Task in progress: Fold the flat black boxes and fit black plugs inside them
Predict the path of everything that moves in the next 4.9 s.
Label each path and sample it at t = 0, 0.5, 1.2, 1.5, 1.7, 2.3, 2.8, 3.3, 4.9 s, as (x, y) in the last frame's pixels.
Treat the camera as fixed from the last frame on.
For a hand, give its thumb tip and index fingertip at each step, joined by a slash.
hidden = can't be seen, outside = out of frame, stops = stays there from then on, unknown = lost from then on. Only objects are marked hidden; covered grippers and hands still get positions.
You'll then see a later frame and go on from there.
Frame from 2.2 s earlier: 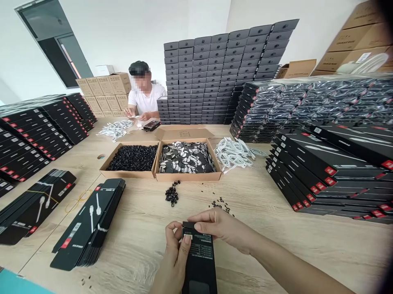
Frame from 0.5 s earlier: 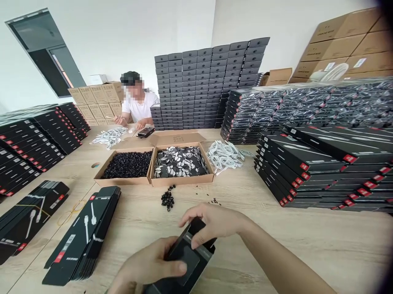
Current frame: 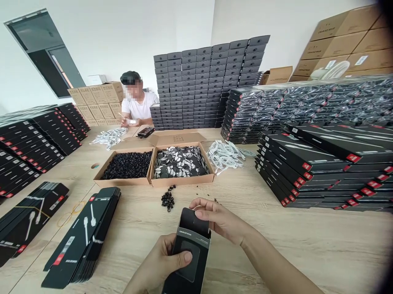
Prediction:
black cable packaging box: (189, 257) (190, 260) (173, 259) (168, 256) (162, 251) (178, 236) (180, 230) (181, 236) (287, 139)
left hand: (193, 253)/(196, 249) (196, 254)/(191, 224) (175, 246)/(172, 228) (162, 238)/(163, 225) (158, 233)/(160, 219) (184, 230)/(180, 209) (183, 233)/(185, 210) (183, 226)/(178, 210) unknown
right hand: (196, 211)/(192, 208) (189, 226)/(189, 226) (199, 205)/(200, 213) (174, 202)/(171, 201) (177, 198)/(175, 199) (187, 210)/(191, 206) (193, 212)/(193, 214) (185, 209)/(184, 214) (282, 161)/(292, 146)

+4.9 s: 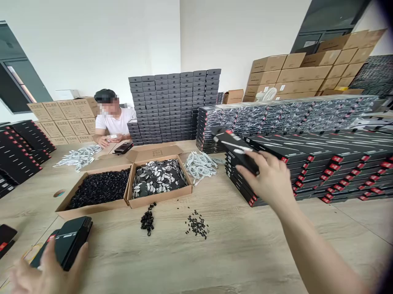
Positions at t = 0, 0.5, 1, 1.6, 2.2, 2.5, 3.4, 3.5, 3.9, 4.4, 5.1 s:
black cable packaging box: (238, 149) (248, 150) stops
black cable packaging box: (61, 243) hidden hidden (171, 254) (170, 248) (162, 243) (169, 247) (167, 256) (174, 270) stops
right hand: (237, 167)/(243, 154) (232, 173)/(223, 166) (183, 219)/(177, 207) (170, 225)/(181, 219) (174, 213)/(177, 211) (165, 239)/(166, 226) (167, 238)/(169, 237) (167, 244)/(169, 236) (171, 223)/(171, 221) (169, 224)/(171, 222) (184, 216)/(188, 221)

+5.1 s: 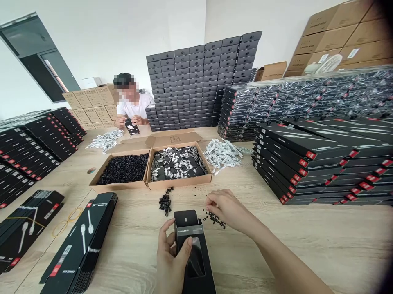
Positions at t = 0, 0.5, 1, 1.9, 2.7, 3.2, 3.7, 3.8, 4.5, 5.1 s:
black cable packaging box: (193, 255) (184, 258) (192, 261) (194, 268) (194, 271) (188, 277) (189, 279) (189, 279) (188, 275) (180, 225)
left hand: (192, 232)/(174, 220) (174, 232)/(172, 232) (182, 234)/(181, 234) (185, 238)/(175, 233) (177, 232)/(178, 239) (175, 235)/(172, 243) (177, 236)/(177, 243) (177, 237)/(177, 243) (180, 247)/(175, 229) (168, 237)/(152, 214)
right hand: (204, 206)/(208, 212) (189, 227)/(189, 226) (195, 216)/(190, 220) (186, 233)/(181, 229) (188, 235)/(184, 243) (183, 260)/(172, 236) (185, 237)/(185, 249) (186, 239)/(187, 253) (195, 241)/(188, 224) (207, 232)/(202, 222)

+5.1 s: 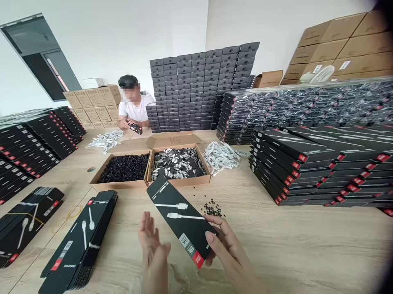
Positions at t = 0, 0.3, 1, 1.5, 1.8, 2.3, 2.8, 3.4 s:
black cable packaging box: (181, 220) (176, 227) (177, 227) (180, 214) (175, 212) (178, 212) (204, 262) (191, 258)
left hand: (169, 232)/(153, 210) (169, 218)/(168, 210) (168, 218)/(173, 213) (176, 205)/(175, 196) (173, 207)/(171, 197) (173, 205)/(172, 198) (191, 234)/(197, 223) (180, 214)/(213, 256)
right hand: (206, 226)/(202, 218) (202, 227)/(194, 218) (201, 245)/(193, 221) (213, 226)/(199, 216) (209, 229)/(197, 213) (214, 222)/(209, 202) (220, 217)/(215, 218) (180, 192)/(174, 191)

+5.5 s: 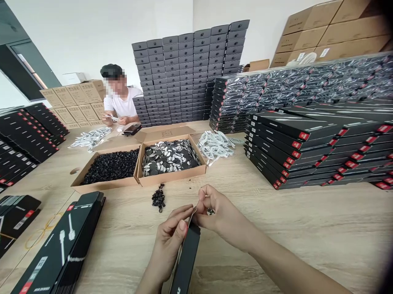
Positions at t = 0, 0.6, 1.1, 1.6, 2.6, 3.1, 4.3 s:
black cable packaging box: (186, 257) (188, 259) (196, 251) (211, 259) (198, 241) (192, 238) (196, 251)
left hand: (187, 218)/(193, 210) (192, 221)/(189, 218) (181, 215)/(176, 211) (177, 211)/(190, 223) (176, 211)/(169, 192) (172, 208)/(158, 191) (183, 214)/(181, 208)
right hand: (194, 218)/(203, 203) (185, 212)/(192, 211) (185, 210)/(184, 203) (218, 262)/(184, 227) (187, 201)/(189, 184) (185, 201)/(187, 181) (192, 197)/(184, 205)

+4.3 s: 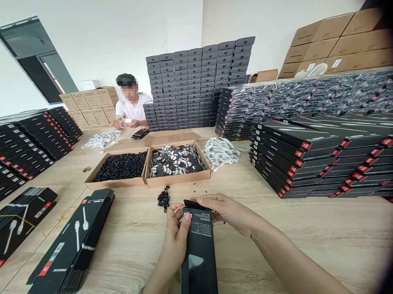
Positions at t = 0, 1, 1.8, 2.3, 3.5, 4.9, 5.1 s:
black cable packaging box: (199, 249) (196, 253) (205, 215) (253, 177) (258, 178) stops
left hand: (187, 212)/(186, 208) (185, 210)/(184, 203) (192, 224)/(190, 208) (194, 224)/(198, 214) unknown
right hand: (197, 196)/(189, 204) (199, 211)/(188, 210) (220, 222)/(206, 208) (269, 195)/(257, 187) outside unknown

